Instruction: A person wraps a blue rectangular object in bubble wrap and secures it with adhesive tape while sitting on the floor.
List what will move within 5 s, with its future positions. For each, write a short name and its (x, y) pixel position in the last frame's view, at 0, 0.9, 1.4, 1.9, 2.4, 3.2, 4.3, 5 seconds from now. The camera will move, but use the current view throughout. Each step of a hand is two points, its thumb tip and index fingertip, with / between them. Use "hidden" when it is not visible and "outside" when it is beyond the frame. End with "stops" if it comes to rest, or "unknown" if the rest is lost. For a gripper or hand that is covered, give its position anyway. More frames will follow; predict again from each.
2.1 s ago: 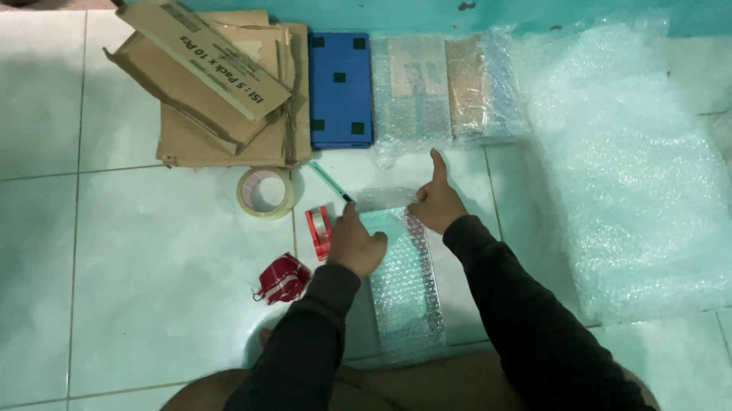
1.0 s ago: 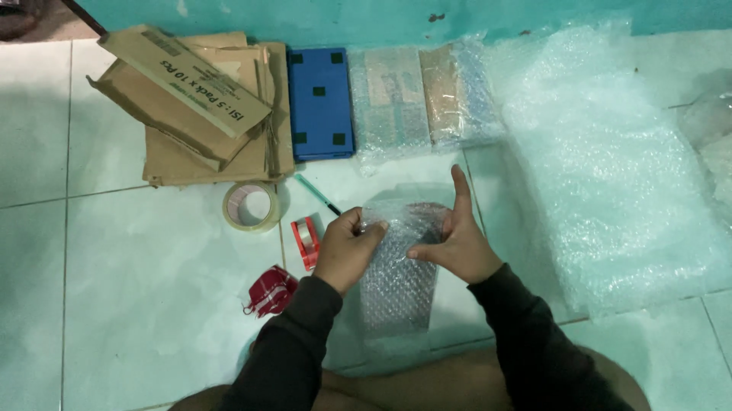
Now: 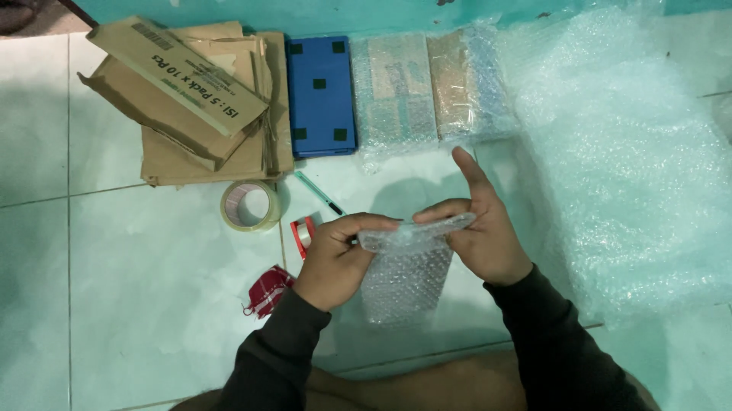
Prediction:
bubble-wrapped flat rectangular package: (409, 268) (406, 273) (415, 279) (410, 264) (415, 283) (414, 302) (393, 271) (388, 270)
left hand: (376, 237)/(393, 230) (358, 277)/(395, 279) (363, 288)/(399, 294) (402, 289)/(397, 217) (389, 302)/(412, 261) (379, 289)/(406, 276) (361, 268)/(390, 243) (358, 268)/(389, 243)
right hand: (444, 234)/(460, 149) (460, 241)/(504, 134) (442, 274)/(451, 158) (425, 269)/(452, 156) (443, 286)/(431, 258) (457, 266)/(446, 152) (420, 271)/(415, 267) (408, 277)/(406, 247)

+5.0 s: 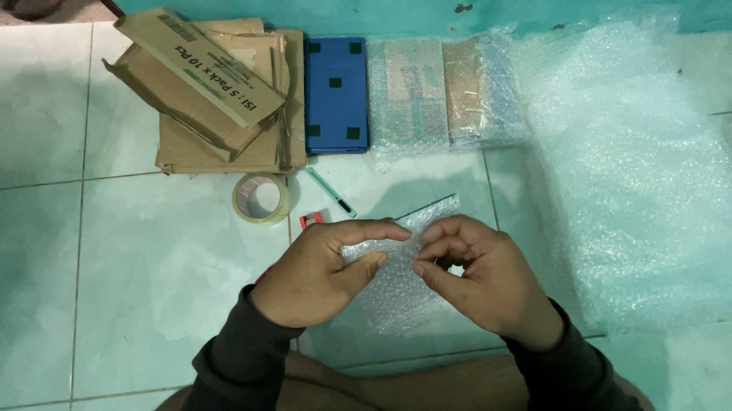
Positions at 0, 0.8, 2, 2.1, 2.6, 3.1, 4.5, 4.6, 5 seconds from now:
bubble-wrapped flat rectangular package: (403, 266) (402, 261) (398, 257) (397, 255) (405, 250) (418, 249) (425, 252) stops
left hand: (373, 262)/(405, 239) (374, 261)/(404, 238) (370, 260)/(396, 242) (369, 256)/(395, 239) (379, 243)/(377, 186) (382, 235)/(376, 200) (371, 228)/(390, 214) (377, 227)/(393, 215) (389, 238)/(396, 225)
right hand: (421, 275)/(420, 245) (418, 258)/(446, 241) (404, 254)/(441, 232) (407, 254)/(441, 226) (431, 230)/(448, 184) (432, 218)/(422, 219) (439, 220)/(426, 202) stops

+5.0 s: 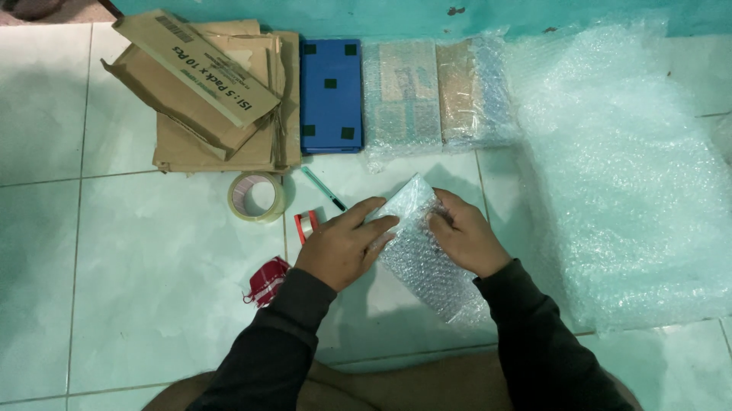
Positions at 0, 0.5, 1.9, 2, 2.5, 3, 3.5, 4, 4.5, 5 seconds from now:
bubble-wrapped flat rectangular package: (423, 253) (425, 251) (418, 265) (419, 266) (418, 266) (420, 267) (410, 265) (413, 265) (434, 275) (429, 273)
left hand: (386, 235)/(393, 222) (380, 250)/(388, 209) (377, 241)/(383, 227) (381, 240)/(382, 232) (382, 238)/(379, 231) (373, 233)/(373, 229) (377, 234)/(381, 226) (385, 234)/(384, 231) (408, 243)/(405, 251) (419, 256)/(423, 235)
right hand: (433, 219)/(421, 199) (431, 220)/(425, 198) (387, 254)/(414, 199) (386, 256)/(414, 198) (398, 251)/(411, 207) (400, 247)/(412, 197) (401, 237)/(401, 230) (403, 238)/(401, 237) (426, 241)/(424, 241) (453, 253)/(450, 257)

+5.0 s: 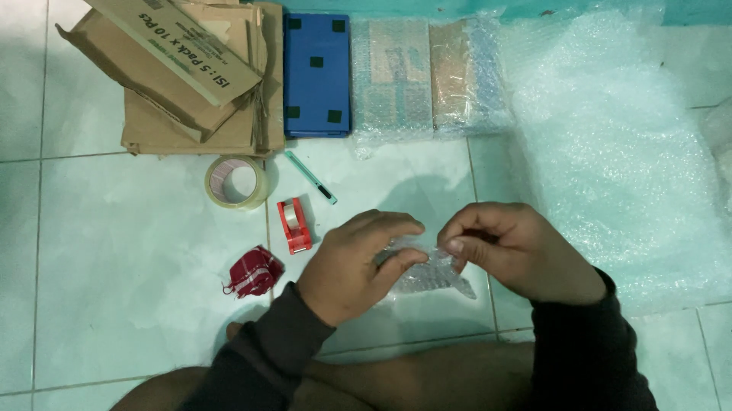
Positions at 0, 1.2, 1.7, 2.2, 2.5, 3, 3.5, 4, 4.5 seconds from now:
bubble-wrapped flat rectangular package: (428, 267) (437, 275) (401, 225) (406, 243) (401, 246) (405, 252) (412, 258) (430, 246) (428, 260)
small piece of clear tape: hidden (461, 243) (512, 196) (532, 175) (526, 151) hidden hidden hidden hidden
left hand: (418, 250)/(423, 228) (413, 277)/(411, 266) (382, 240)/(368, 231) (388, 248)/(373, 235) (381, 242)/(366, 229) (386, 243)/(373, 230) (388, 245)/(394, 217) (396, 254)/(411, 229) (386, 245)/(392, 267)
right hand: (452, 245)/(448, 249) (500, 200)/(484, 198) (514, 185)/(507, 176) (550, 170)/(541, 151) (534, 175)/(533, 162) (449, 283)/(450, 181) (450, 264)/(474, 157) (446, 258)/(492, 154) (499, 234)/(556, 131)

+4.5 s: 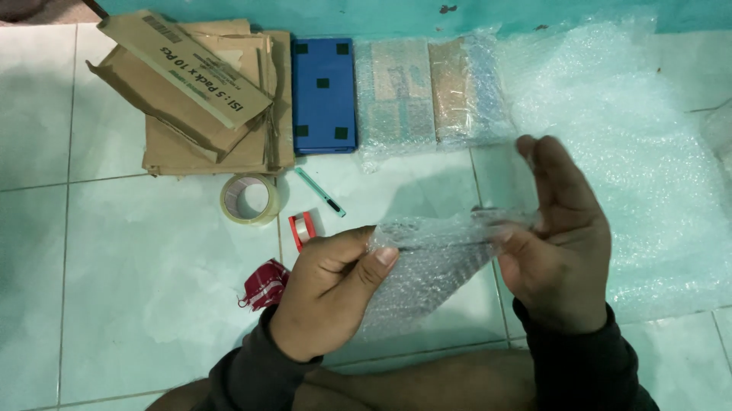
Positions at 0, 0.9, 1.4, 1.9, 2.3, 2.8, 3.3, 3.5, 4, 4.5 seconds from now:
bubble-wrapped flat rectangular package: (429, 268) (424, 264) (421, 262) (427, 260) (423, 270) (421, 275) (413, 289) (424, 277) (420, 277) (437, 286)
left hand: (388, 254)/(394, 275) (384, 243)/(395, 247) (362, 286)/(335, 165) (396, 291)/(375, 184) (392, 259)/(398, 241) (385, 261)/(400, 235) (372, 268)/(397, 265) (363, 284)/(403, 289) (360, 295)/(398, 305) (361, 324)/(412, 335)
right hand: (496, 242)/(543, 144) (454, 258)/(503, 149) (456, 256)/(488, 152) (463, 254)/(496, 148) (458, 251)/(502, 146) (458, 248)/(518, 145) (571, 218)/(537, 144) (501, 225)/(462, 167) (447, 278)/(434, 185) (478, 290)/(458, 180)

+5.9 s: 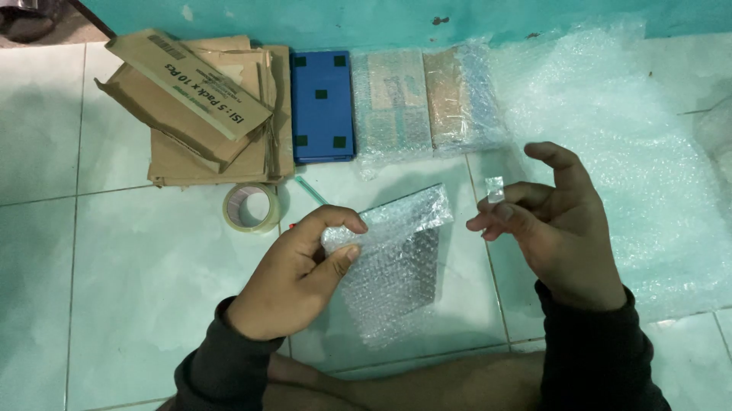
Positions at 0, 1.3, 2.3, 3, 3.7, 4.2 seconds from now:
bubble-wrapped flat rectangular package: (392, 260) (392, 249) (396, 238) (393, 238) (394, 257) (421, 248)
left hand: (352, 254)/(364, 233) (358, 250)/(374, 229) (361, 261)/(382, 247) (360, 260)/(378, 246) (359, 251)/(368, 225) (335, 222)/(315, 184)
right hand: (500, 213)/(527, 149) (447, 233)/(476, 154) (430, 221)/(431, 207) (426, 222)/(432, 231) (449, 212)/(441, 189) (427, 210)/(426, 203)

